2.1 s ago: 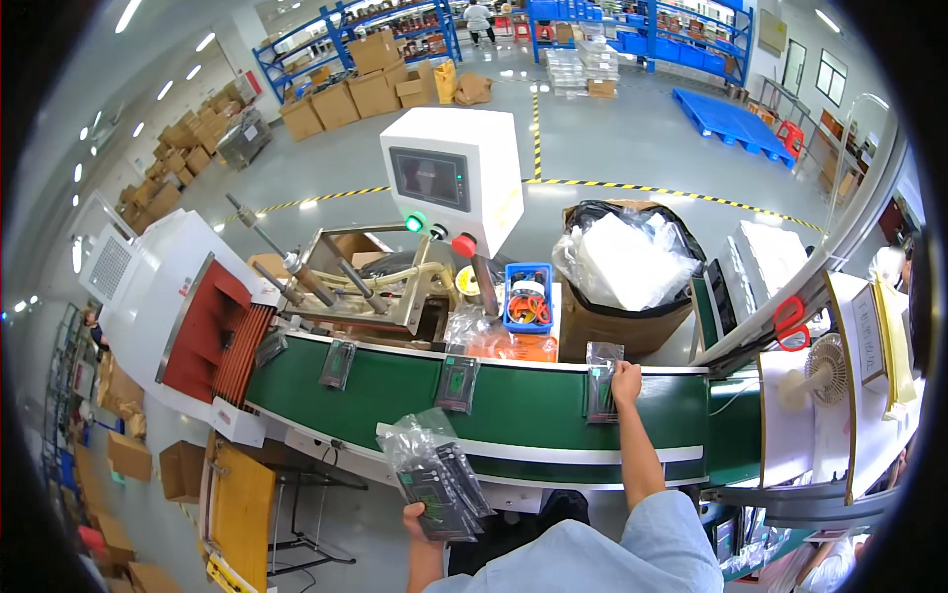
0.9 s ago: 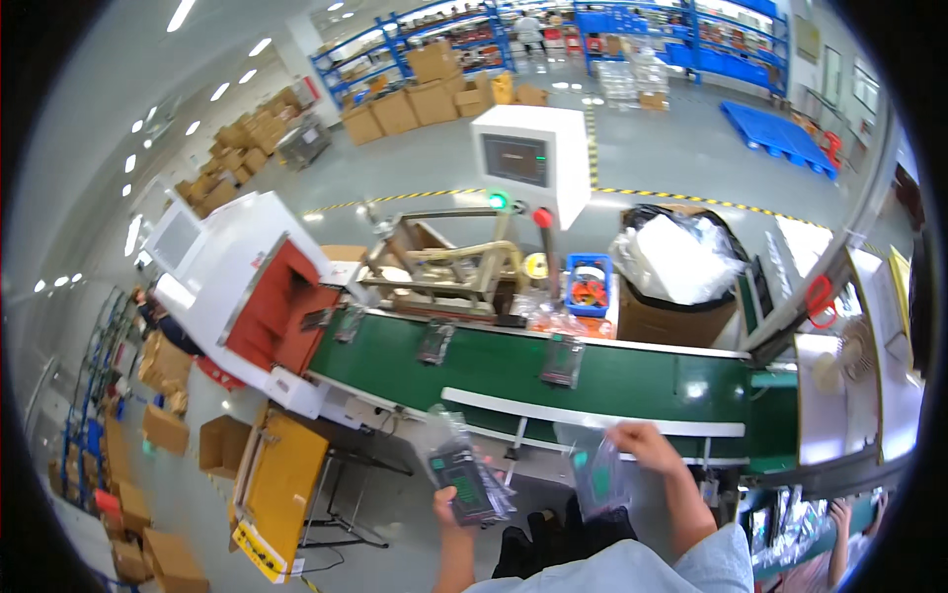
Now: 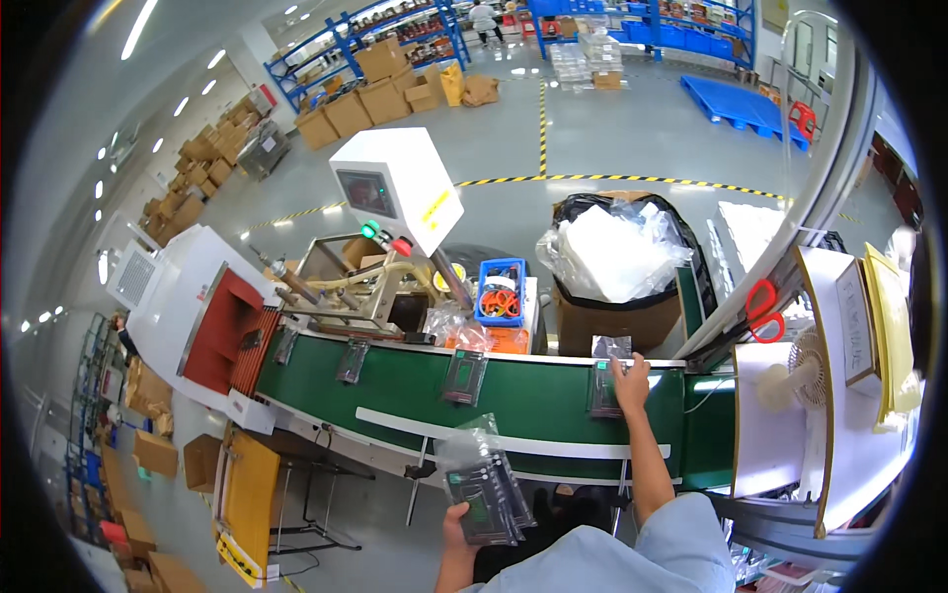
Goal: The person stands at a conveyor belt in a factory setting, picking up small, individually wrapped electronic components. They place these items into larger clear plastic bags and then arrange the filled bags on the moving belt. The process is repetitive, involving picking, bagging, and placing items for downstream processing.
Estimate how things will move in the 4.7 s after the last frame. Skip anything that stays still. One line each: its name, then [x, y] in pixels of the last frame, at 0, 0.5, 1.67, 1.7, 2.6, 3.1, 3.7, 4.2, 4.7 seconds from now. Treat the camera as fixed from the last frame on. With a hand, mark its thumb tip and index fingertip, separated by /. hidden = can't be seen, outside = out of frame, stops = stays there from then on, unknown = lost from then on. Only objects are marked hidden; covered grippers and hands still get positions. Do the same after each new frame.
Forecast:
bunch of dark packages in clear bags: [484, 486] [510, 483] [463, 459] [465, 459] [485, 470] [415, 454] [425, 450] [423, 449] [435, 457]
dark package in clear bag: [606, 381] [476, 376] stops
dark package in clear bag: hidden hidden [643, 380] [640, 380] [573, 387] stops
dark package in clear bag: hidden hidden hidden hidden hidden [538, 468] [682, 380] [690, 390] [651, 381]
left hand: [463, 504]/[485, 481] [496, 504]/[513, 483] [442, 467]/[471, 442] [443, 469]/[472, 445] [481, 482]/[487, 465] [407, 462]/[428, 443] [415, 462]/[431, 444] [413, 457]/[427, 444] [426, 468]/[435, 457]
right hand: [613, 365]/[623, 365] [543, 443]/[534, 440] [660, 362]/[660, 365] [655, 362]/[655, 366] [519, 450]/[512, 449] [568, 427]/[566, 428] [706, 348]/[702, 350] [707, 355]/[705, 358] [669, 356]/[669, 360]

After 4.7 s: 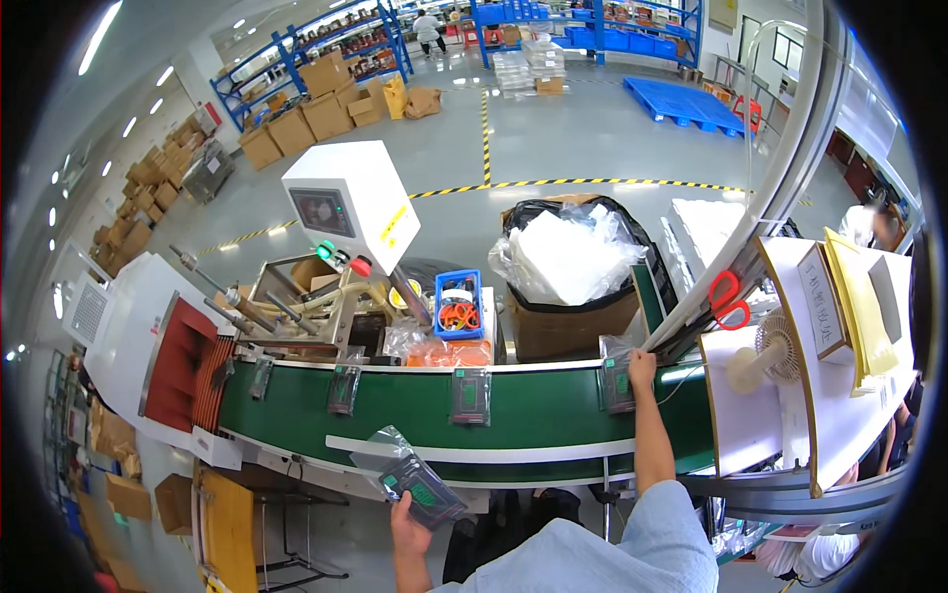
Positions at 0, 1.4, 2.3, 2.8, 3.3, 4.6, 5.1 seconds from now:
bunch of dark packages in clear bags: [415, 480] [475, 500] [552, 502] [648, 382] [587, 378] [422, 395] [422, 395]
dark package in clear bag: [616, 378] [549, 394] stops
left hand: [407, 493]/[414, 480] [453, 513]/[465, 502] [496, 479]/[507, 470] [490, 512]/[498, 510] [475, 523]/[482, 519] [654, 535]/[653, 520] [660, 528]/[648, 503]
right hand: [631, 352]/[631, 355] [496, 450]/[496, 448] [574, 478]/[568, 475] [666, 351]/[665, 351] [600, 358]/[601, 361] [674, 555]/[674, 555] [668, 546]/[667, 546]

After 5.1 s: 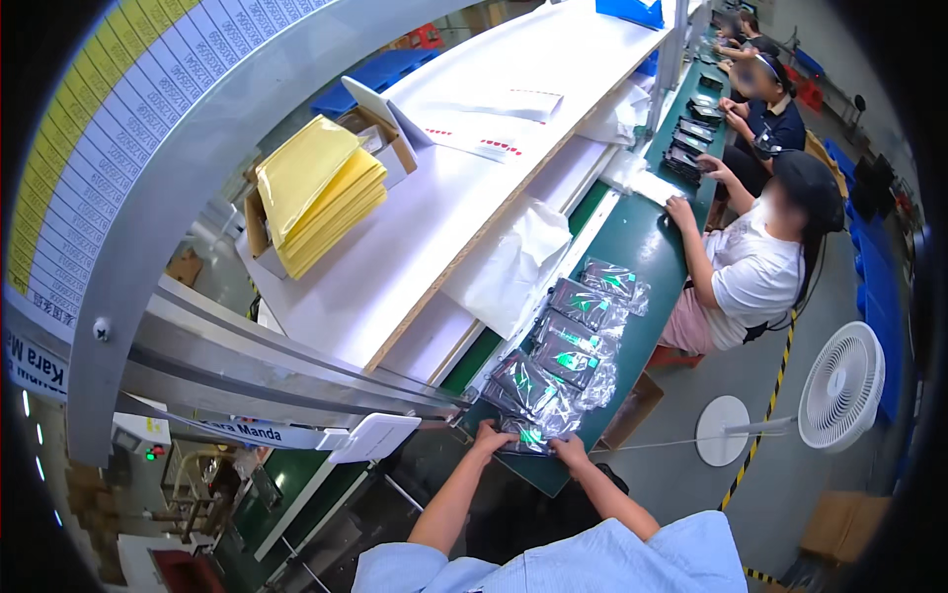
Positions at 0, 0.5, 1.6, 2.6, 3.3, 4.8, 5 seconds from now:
bunch of dark packages in clear bags: [529, 436] [558, 474] [335, 557] [294, 537] [279, 524] [262, 549] [266, 543]
dark package in clear bag: hidden hidden hidden [288, 420] [160, 514] stops
left hand: [517, 438]/[495, 426] [540, 485]/[530, 468] [374, 571]/[367, 559] [317, 559]/[315, 543] [317, 545]/[318, 533] [275, 571]/[275, 554] [280, 566]/[282, 549]
right hand: [551, 442]/[556, 440] [576, 470]/[577, 464] [314, 515]/[314, 513] [335, 373]/[341, 373] [276, 503]/[279, 504] [335, 371]/[339, 372] [335, 374]/[342, 373]

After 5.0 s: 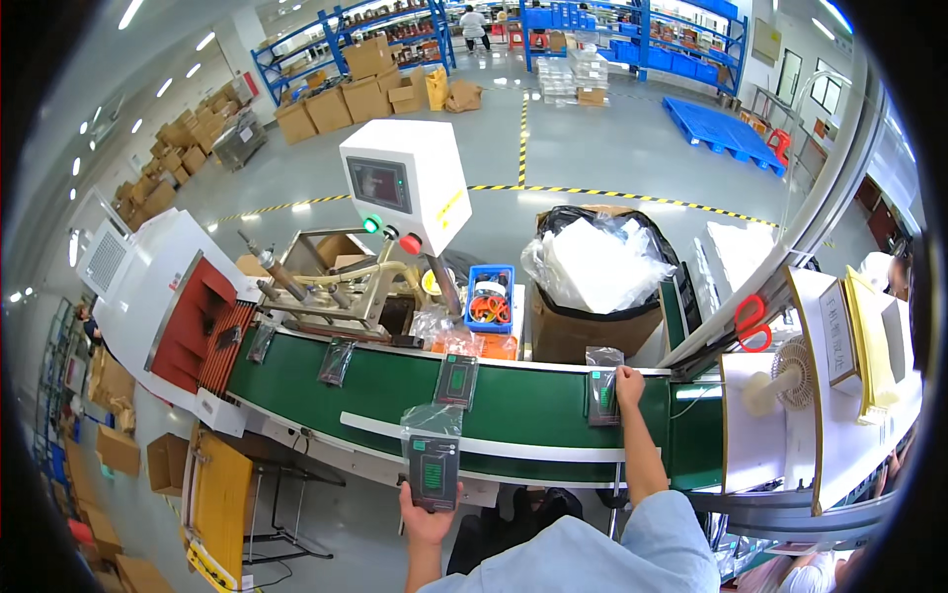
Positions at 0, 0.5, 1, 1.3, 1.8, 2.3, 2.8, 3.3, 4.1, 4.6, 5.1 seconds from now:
bunch of dark packages in clear bags: [432, 463] [476, 463] [496, 487] [488, 468] [531, 457] [635, 391] [598, 383] [449, 374] stops
bunch of dark packages in clear bags: hidden hidden hidden hidden hidden hidden hidden [723, 547] [719, 535] [677, 575] [682, 583]
dark package in clear bag: [603, 388] [573, 418] stops
left hand: [403, 482]/[423, 467] [436, 483]/[457, 471] [448, 497]/[472, 490] [443, 487]/[466, 479] [491, 485]/[510, 471] [462, 494]/[476, 484] [448, 509]/[461, 501] [582, 541]/[591, 533] [708, 515]/[693, 504] [631, 581]/[621, 566] [661, 575]/[642, 549]
right hand: [620, 368]/[621, 372] [578, 380]/[579, 378] [520, 428]/[518, 428] [538, 444]/[530, 438] [567, 440]/[562, 433] [660, 372]/[661, 371] [614, 367]/[620, 365] [641, 541]/[634, 544] [698, 544]/[691, 537] [667, 569]/[665, 559] [687, 561]/[690, 540]

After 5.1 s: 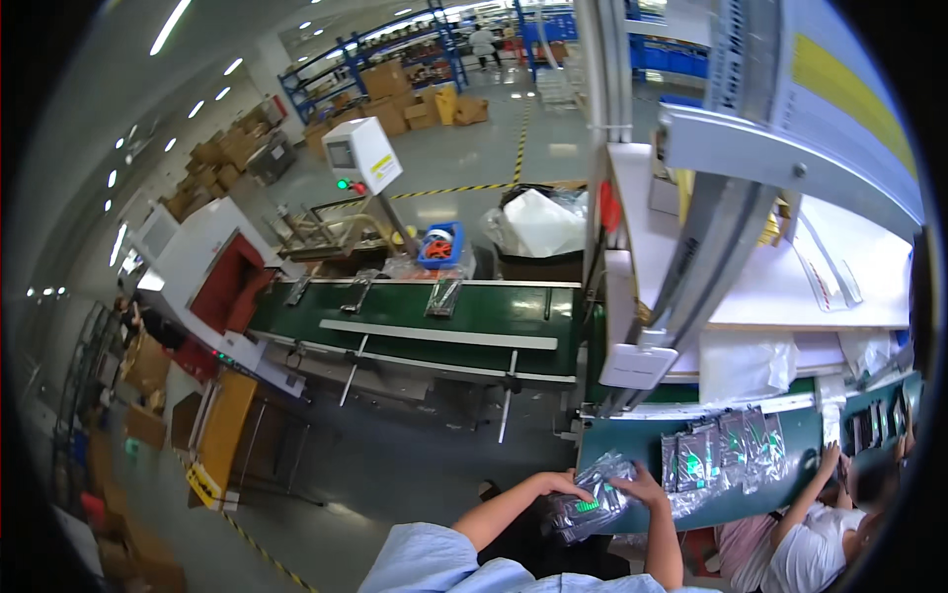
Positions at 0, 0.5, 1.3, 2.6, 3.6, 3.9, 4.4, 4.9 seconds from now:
bunch of dark packages in clear bags: [592, 500] [561, 497] [400, 460] [365, 361] [339, 322] [344, 325] [356, 326] [358, 330]
dark package in clear bag: hidden hidden hidden [477, 300] [352, 265] stops
dark package in clear bag: hidden hidden hidden hidden [387, 309] [501, 299] [493, 293] [410, 247]
left hand: [584, 501]/[573, 478] [563, 502]/[564, 494] [400, 502]/[421, 489] [366, 404]/[386, 392] [345, 364]/[361, 353] [343, 365]/[361, 355] [360, 370]/[379, 362] [376, 371]/[394, 365]
right hand: [608, 482]/[621, 467] [556, 513]/[568, 495] [441, 431]/[447, 428] [501, 294]/[509, 295] [431, 316]/[433, 321] [529, 290]/[531, 296] [515, 289]/[525, 294] [403, 321]/[406, 327]

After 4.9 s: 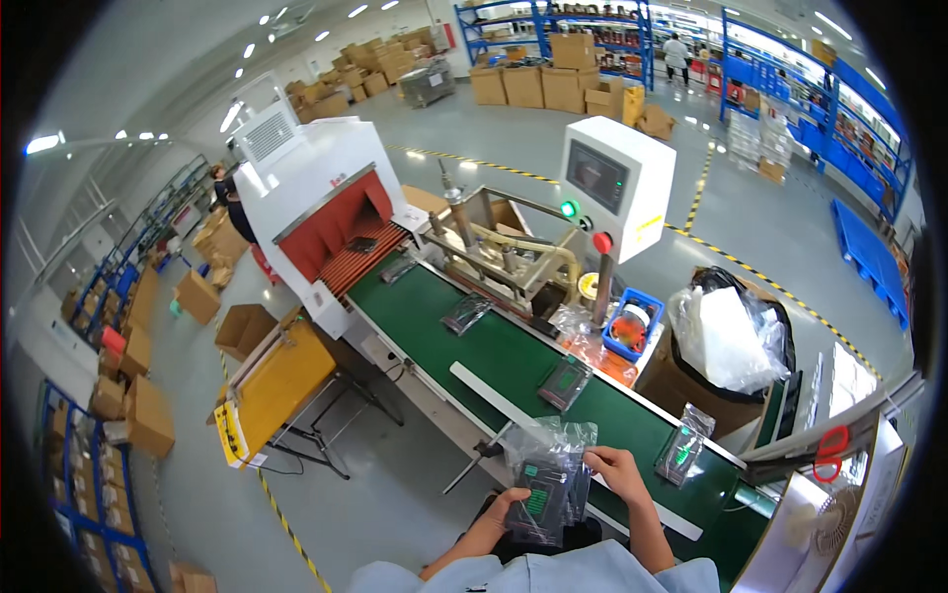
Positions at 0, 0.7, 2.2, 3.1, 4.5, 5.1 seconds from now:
bunch of dark packages in clear bags: [547, 483] [520, 467] [524, 471] [520, 455] [507, 472] [504, 473]
dark package in clear bag: hidden [626, 490] [690, 443] stops
dark package in clear bag: hidden hidden hidden [628, 487] [729, 479] [681, 450]
left hand: [523, 491]/[544, 485] [492, 467]/[511, 458] [498, 473]/[519, 467] [496, 448]/[529, 433] [482, 465]/[518, 449] [482, 467]/[501, 460]
right hand: [588, 457]/[584, 457] [652, 467]/[648, 470] [611, 443]/[610, 439] [663, 467]/[656, 466] [751, 459]/[750, 460] [703, 437]/[703, 441]

